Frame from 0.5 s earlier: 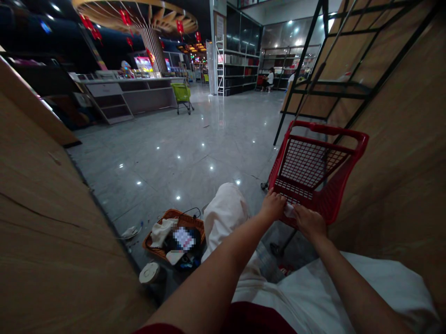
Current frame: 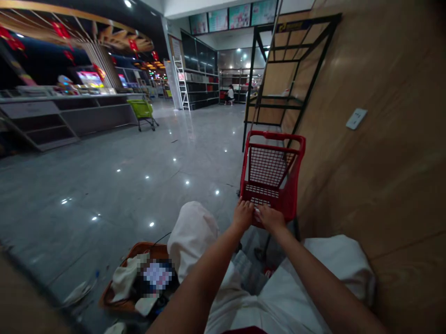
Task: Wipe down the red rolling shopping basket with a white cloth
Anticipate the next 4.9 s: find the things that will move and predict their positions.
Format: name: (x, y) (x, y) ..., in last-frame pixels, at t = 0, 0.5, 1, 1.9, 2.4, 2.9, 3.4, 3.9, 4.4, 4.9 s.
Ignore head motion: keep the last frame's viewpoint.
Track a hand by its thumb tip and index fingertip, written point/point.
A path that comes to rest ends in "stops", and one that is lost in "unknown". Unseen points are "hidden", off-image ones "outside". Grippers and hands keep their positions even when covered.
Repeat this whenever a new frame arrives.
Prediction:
small thin white wipe: (257, 214) (265, 215) (259, 214) (259, 214) (265, 207) (265, 212) (265, 212) (256, 207) (266, 211) (254, 209)
right hand: (256, 213)/(259, 211) (270, 216)/(268, 208) (260, 212)/(260, 211) (260, 216)/(255, 203) (274, 205)/(274, 208) (262, 215)/(262, 205) (268, 213)/(266, 211) (257, 208)/(255, 207) (271, 212)/(270, 212) (258, 211)/(254, 207)

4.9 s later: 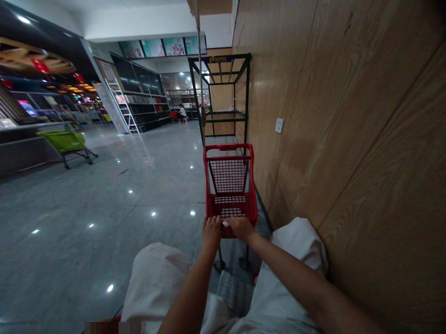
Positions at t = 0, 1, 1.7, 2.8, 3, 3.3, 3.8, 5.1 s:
small thin white wipe: (226, 224) (230, 225) (231, 205) (232, 206) (230, 206) (237, 210) (233, 212) (234, 223)
left hand: (219, 223)/(221, 219) (220, 223)/(222, 219) (229, 207)/(226, 208) (211, 196)/(211, 198) (221, 201)/(210, 189) (229, 213)/(225, 212) (230, 205)/(235, 204) (222, 218)/(224, 220)
right hand: (229, 224)/(225, 221) (229, 226)/(227, 219) (237, 191)/(233, 193) (244, 193)/(240, 189) (241, 208)/(237, 195) (245, 199)/(245, 196) (230, 206)/(232, 194) (238, 223)/(238, 223)

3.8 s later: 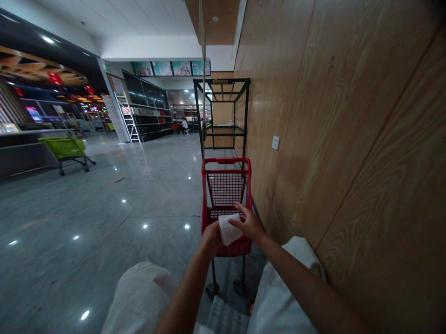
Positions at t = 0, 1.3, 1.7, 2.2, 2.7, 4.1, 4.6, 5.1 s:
red rolling shopping basket: (227, 203) (228, 206) (229, 206) (230, 207) (230, 206) (219, 208) (225, 201) (225, 201)
small thin white wipe: (230, 229) (231, 241) (225, 242) (236, 243) (229, 243) hidden hidden hidden
thick white cloth: hidden hidden hidden hidden outside hidden (171, 234) (231, 244)
left hand: (227, 222)/(232, 221) (218, 234)/(220, 237) (220, 233)/(223, 237) (219, 235)/(221, 238) (220, 238)/(224, 233) unknown
right hand: (227, 222)/(229, 209) (234, 241)/(235, 241) (226, 243)/(226, 238) (239, 241)/(238, 241) (230, 244)/(225, 242) (197, 258)/(189, 257) (192, 247)/(189, 241) (254, 214)/(249, 211)

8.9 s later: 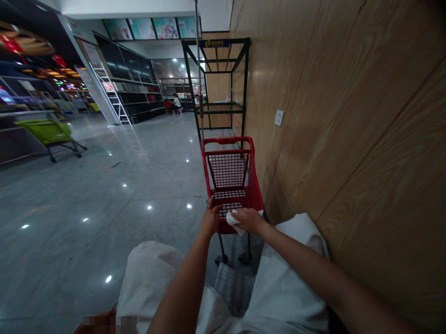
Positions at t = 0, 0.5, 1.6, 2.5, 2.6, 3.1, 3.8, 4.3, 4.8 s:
red rolling shopping basket: (231, 184) (232, 184) (228, 185) (219, 185) (218, 187) (212, 187) (209, 192) stops
thick white cloth: (238, 220) (240, 217) (241, 217) (253, 208) (248, 209) (242, 212) (238, 205) (256, 206) (228, 201)
left hand: (217, 213)/(223, 206) (222, 212)/(226, 206) (210, 211)/(217, 206) (224, 206)/(222, 196) (222, 202)/(220, 192) (224, 205)/(222, 204) (206, 201)/(203, 203) (208, 200)/(206, 202) (209, 199)/(208, 201)
right hand: (234, 225)/(231, 215) (229, 226)/(224, 214) (243, 220)/(238, 214) (247, 217)/(239, 212) (245, 214)/(239, 205) (231, 210)/(230, 202) (225, 205)/(223, 198) (257, 210)/(251, 202) (220, 203)/(215, 196)

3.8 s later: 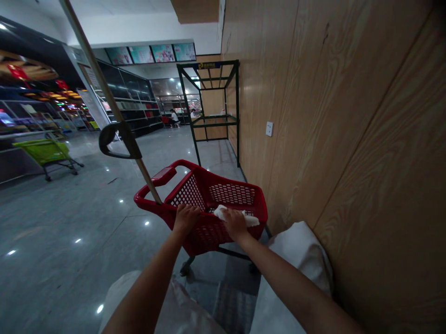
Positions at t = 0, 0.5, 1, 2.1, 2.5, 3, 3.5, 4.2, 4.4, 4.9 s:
thick white cloth: (236, 216) (254, 216) (225, 212) (256, 211) (223, 212) (250, 211) (254, 210) (240, 209) (257, 207) (230, 209)
right hand: (222, 217)/(220, 210) (255, 220)/(249, 212) (217, 215)/(212, 209) (256, 215)/(251, 208) (213, 215)/(208, 208) (243, 214)/(237, 208) (252, 214)/(245, 206) (237, 215)/(229, 207) (259, 213)/(253, 206) (224, 215)/(217, 208)

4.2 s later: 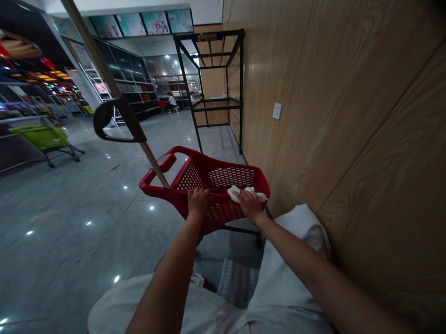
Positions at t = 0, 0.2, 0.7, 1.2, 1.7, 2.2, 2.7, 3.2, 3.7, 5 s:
red rolling shopping basket: (208, 188) (208, 188) (207, 189) (208, 189) (210, 188) (217, 186) (231, 180) (233, 179) (221, 176) (201, 181)
thick white cloth: (245, 194) (261, 193) (235, 194) (250, 192) (204, 190) (229, 184) (237, 175) (227, 181) (228, 174) (217, 167)
left hand: (210, 195)/(209, 196) (211, 195)/(209, 196) (210, 199)/(207, 197) (169, 187)/(165, 185) (173, 187)/(167, 184) (190, 182)/(181, 183) (209, 177)/(209, 177) (203, 176)/(207, 175) (208, 176)/(206, 172) (202, 179)/(198, 185)
right hand: (242, 199)/(233, 192) (263, 198)/(257, 191) (229, 199)/(221, 193) (244, 198)/(239, 190) (202, 196)/(192, 188) (224, 189)/(218, 182) (236, 182)/(229, 174) (221, 193)/(215, 180) (225, 177)/(219, 171) (211, 176)/(204, 170)

